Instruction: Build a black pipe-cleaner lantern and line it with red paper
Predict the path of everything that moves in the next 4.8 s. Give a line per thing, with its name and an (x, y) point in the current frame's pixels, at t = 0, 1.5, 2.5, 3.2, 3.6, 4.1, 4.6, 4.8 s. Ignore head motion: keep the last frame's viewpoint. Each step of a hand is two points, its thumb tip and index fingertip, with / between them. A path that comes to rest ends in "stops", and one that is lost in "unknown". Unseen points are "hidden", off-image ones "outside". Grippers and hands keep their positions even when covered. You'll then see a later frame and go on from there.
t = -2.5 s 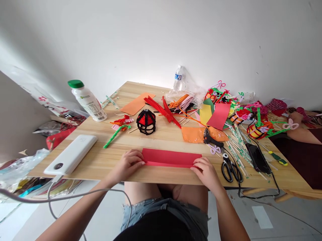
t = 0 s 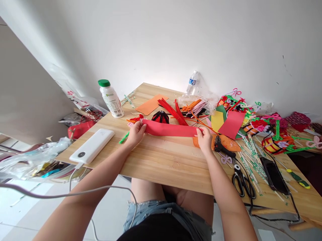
red paper strip: (170, 130) (172, 130) (180, 165) stops
left hand: (148, 125)/(146, 126) (152, 123)/(150, 122) (150, 167)/(153, 168) (153, 161)/(145, 164) (153, 161)/(145, 165) (152, 160)/(146, 159) (163, 175)/(166, 167) (166, 193)/(172, 168)
right hand: (198, 128)/(198, 130) (198, 129)/(198, 131) (213, 182)/(211, 183) (210, 173)/(211, 177) (210, 172)/(211, 177) (211, 173)/(210, 176) (211, 174)/(211, 174) (212, 174)/(212, 173)

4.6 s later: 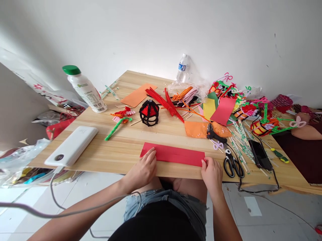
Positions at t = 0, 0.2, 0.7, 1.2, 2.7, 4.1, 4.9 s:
left hand: (156, 166)/(159, 159) (161, 183)/(166, 159) (157, 171)/(166, 159) (157, 169)/(165, 159) (148, 171)/(151, 160) (139, 169)/(145, 157) (138, 170)/(144, 157)
right hand: (204, 160)/(204, 160) (205, 160)/(205, 159) (191, 162)/(191, 153) (174, 176)/(179, 159) (147, 177)/(149, 157) (169, 179)/(171, 160) (200, 178)/(202, 167)

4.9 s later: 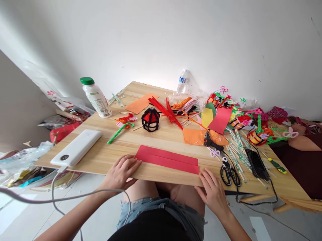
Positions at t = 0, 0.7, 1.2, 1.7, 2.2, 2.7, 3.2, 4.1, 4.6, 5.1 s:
red paper strip: (168, 159) (173, 161) (175, 174) (175, 154) (176, 139) (170, 150) (169, 144) (174, 144) (176, 146) (178, 148)
left hand: (136, 175)/(142, 161) (155, 183)/(162, 167) (163, 184)/(167, 167) (168, 171)/(169, 162) (173, 138)/(173, 142) (165, 144)/(175, 140) (169, 144)/(172, 145) (172, 143)/(170, 148) (172, 144)/(171, 152) (173, 149)/(171, 154)
right hand: (196, 184)/(198, 173) (198, 186)/(193, 178) (203, 188)/(192, 184) (180, 155)/(177, 154) (181, 132)/(178, 131) (171, 144)/(171, 145) (177, 141)/(177, 136) (174, 139)/(174, 134) (177, 139)/(177, 138) (178, 141)/(176, 139)

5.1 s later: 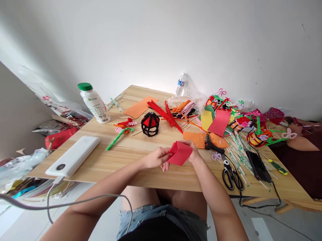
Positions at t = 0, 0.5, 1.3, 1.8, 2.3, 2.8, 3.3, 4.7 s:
red paper strip: (180, 153) (178, 154) (168, 142) (171, 138) (169, 135) (168, 136) (181, 129) (178, 133)
black pipe-cleaner lantern frame: (150, 124) (150, 124) (150, 124) (150, 124) (150, 124) (150, 124) (150, 124) (159, 130)
left hand: (175, 154)/(172, 160) (174, 151)/(173, 156) (166, 149)/(160, 154) (164, 144)/(167, 143) (166, 142)/(165, 143) (166, 145)/(166, 147) (161, 139)/(160, 137) (148, 119)/(157, 119)
right hand: (179, 146)/(177, 143) (178, 145)/(177, 143) (180, 148)/(180, 136) (177, 145)/(178, 147) (174, 147)/(181, 133) (172, 149)/(169, 142) (187, 139)/(188, 138) (179, 142)/(180, 146)

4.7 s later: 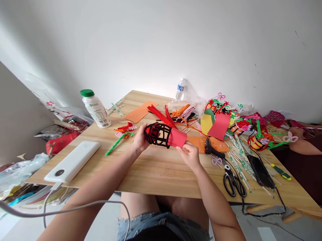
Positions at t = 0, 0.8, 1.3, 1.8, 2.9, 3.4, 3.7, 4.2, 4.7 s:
red paper strip: (177, 138) (177, 140) (175, 144) (175, 147) (171, 148) (174, 146) (174, 145) (170, 146) (168, 148)
black pipe-cleaner lantern frame: (158, 135) (158, 135) (158, 137) (158, 137) (159, 138) (160, 143) (160, 143) (163, 143) (164, 146)
left hand: (147, 123)/(156, 124) (146, 123)/(153, 125) (147, 124)/(154, 125) (145, 123)/(151, 124) (148, 125)/(155, 126) (154, 129)/(161, 133) (154, 130)/(160, 134) (154, 128)/(162, 133) (156, 128)/(160, 134)
right hand: (178, 146)/(179, 151) (177, 149)/(179, 154) (175, 155)/(173, 161) (173, 158)/(169, 164) (174, 158)/(169, 162) (178, 155)/(174, 159) (177, 153)/(175, 157) (169, 155)/(167, 156) (168, 159)/(166, 162)

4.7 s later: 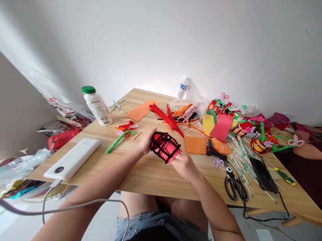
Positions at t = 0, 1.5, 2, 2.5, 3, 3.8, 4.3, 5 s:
red paper strip: (169, 149) (171, 147) (171, 148) (173, 149) (173, 149) (162, 149) stops
left hand: (157, 127)/(162, 133) (153, 127)/(159, 131) (153, 129)/(161, 132) (155, 130)/(162, 134) (156, 130)/(163, 134) (154, 130)/(158, 133) (155, 126)/(162, 129) (146, 122)/(153, 128)
right hand: (169, 160)/(167, 162) (175, 157)/(171, 139) (178, 149)/(172, 140) (179, 148)/(172, 140) (182, 147)/(174, 139) (177, 144)/(172, 151) (172, 151)/(174, 145) (168, 135)/(166, 130)

